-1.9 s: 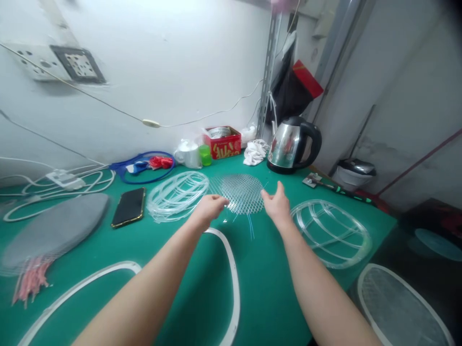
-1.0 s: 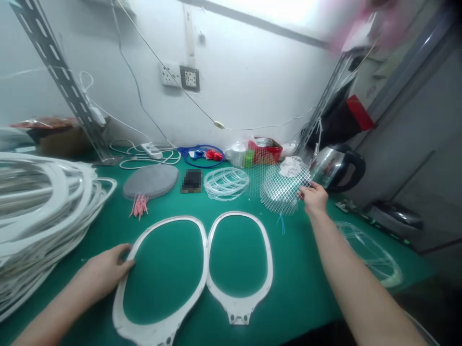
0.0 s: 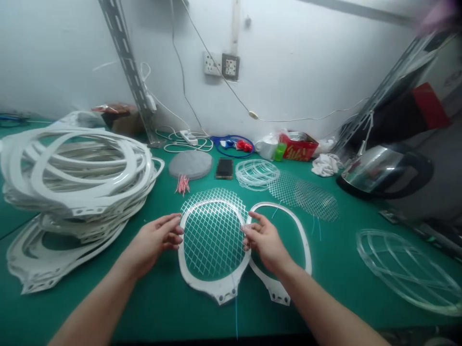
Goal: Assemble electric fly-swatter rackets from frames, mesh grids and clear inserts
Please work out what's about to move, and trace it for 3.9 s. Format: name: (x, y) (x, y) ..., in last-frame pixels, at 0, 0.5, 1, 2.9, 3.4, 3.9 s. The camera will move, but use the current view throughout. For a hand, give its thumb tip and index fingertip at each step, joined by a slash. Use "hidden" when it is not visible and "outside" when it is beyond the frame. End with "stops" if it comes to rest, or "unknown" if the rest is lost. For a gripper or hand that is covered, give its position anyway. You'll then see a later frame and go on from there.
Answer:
white racket frame: (214, 247) (220, 246) (220, 245) (211, 224) stops
metal mesh grid with blue wire: (214, 234) (219, 239) (219, 239) (213, 223) stops
metal mesh grid with blue wire: (290, 191) (290, 191) (290, 191) (301, 189) (322, 178) (336, 168)
left hand: (181, 217)/(180, 215) (197, 231)/(188, 229) (197, 233)/(186, 230) unknown
right hand: (243, 225)/(248, 213) (246, 226)/(247, 222) (245, 227)/(245, 222) (280, 182)/(278, 183) (340, 155)/(337, 150) (362, 155)/(360, 145)

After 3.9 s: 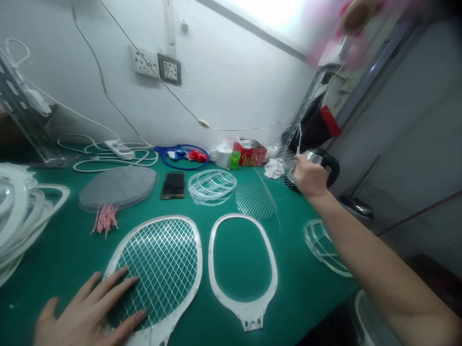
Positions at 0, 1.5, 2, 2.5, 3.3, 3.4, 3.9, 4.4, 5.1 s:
metal mesh grid with blue wire: (282, 178) (272, 209) (265, 209) stops
clear ribbed plastic insert: (212, 185) (212, 185) (212, 184) (206, 165) (162, 278) (162, 278) (168, 273) stops
right hand: (299, 164)/(296, 156) (289, 189)/(290, 189) (236, 177)/(238, 177) (230, 166)/(231, 166) (170, 220)/(166, 223) (171, 220)/(167, 223) (175, 222)/(166, 225) (180, 227)/(166, 224) (180, 225)/(168, 223)

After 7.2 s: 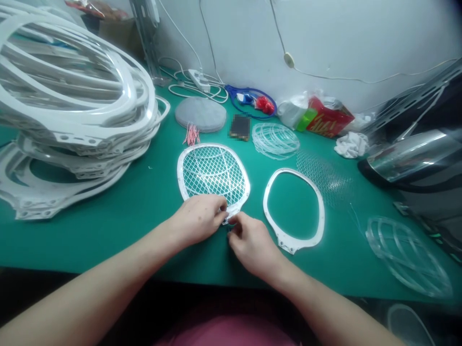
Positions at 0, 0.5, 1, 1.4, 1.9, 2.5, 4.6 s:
white racket frame: (214, 180) (213, 180) (192, 174) (177, 170) stops
white racket frame: (294, 209) (294, 209) (289, 207) (273, 208) (264, 209) (247, 203) (247, 203)
metal mesh grid with blue wire: (213, 176) (212, 177) (191, 173) (175, 169) stops
clear ribbed plastic insert: (213, 178) (212, 179) (192, 174) (175, 170) stops
right hand: (235, 232)/(228, 226) (237, 236)/(228, 234) (321, 205)/(321, 198) (328, 203)/(323, 195) (347, 209)/(343, 199) (357, 213)/(347, 203) unknown

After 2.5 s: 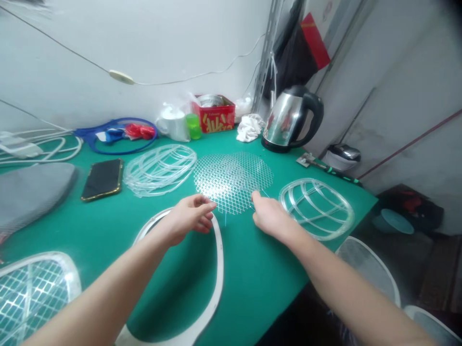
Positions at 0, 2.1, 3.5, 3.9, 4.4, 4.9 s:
white racket frame: (172, 279) (172, 279) (172, 279) (172, 279) (172, 279) (156, 294)
metal mesh grid with blue wire: (227, 185) hidden (157, 183) (122, 211) (120, 304) (134, 302)
metal mesh grid with blue wire: (243, 175) hidden (229, 164) (225, 178) stops
left hand: (222, 208)/(213, 209) (88, 254)/(88, 243) (114, 180)/(109, 158) (54, 218)/(49, 188) (51, 297)/(68, 271) (80, 300)/(80, 278)

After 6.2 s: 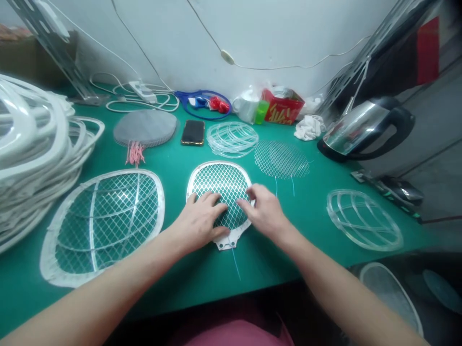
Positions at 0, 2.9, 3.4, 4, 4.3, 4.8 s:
clear ribbed plastic insert: (364, 219) (401, 219) (221, 208) (222, 211) stops
left hand: (229, 231)/(228, 211) (219, 258)/(226, 237) (217, 262)/(226, 237) stops
right hand: (241, 200)/(247, 193) (425, 203)/(413, 199) (239, 168)/(233, 166) (232, 169)/(228, 169) (233, 172)/(226, 171) (233, 171)/(226, 173)

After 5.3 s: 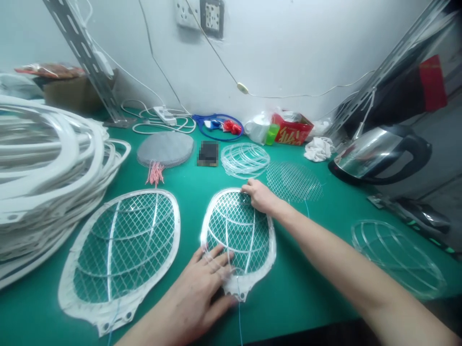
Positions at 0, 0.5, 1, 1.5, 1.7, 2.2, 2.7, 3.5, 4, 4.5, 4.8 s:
left hand: (232, 296)/(239, 268) (229, 296)/(232, 277) (229, 296)/(233, 274) (229, 294)/(231, 279) (230, 295)/(232, 279) (231, 296)/(233, 276) (232, 296)/(232, 280) (232, 279)/(230, 288) (228, 285)/(233, 290) (227, 293)/(233, 286) (229, 291)/(232, 286)
right hand: (252, 193)/(242, 193) (249, 192)/(242, 193) (250, 190)/(244, 190) (249, 190)/(243, 191) (252, 191)/(243, 193) (251, 191)/(241, 190) (253, 193)/(241, 192) (255, 195)/(243, 191) (254, 194)/(243, 192) (245, 232)/(237, 234) (251, 302)/(232, 292)

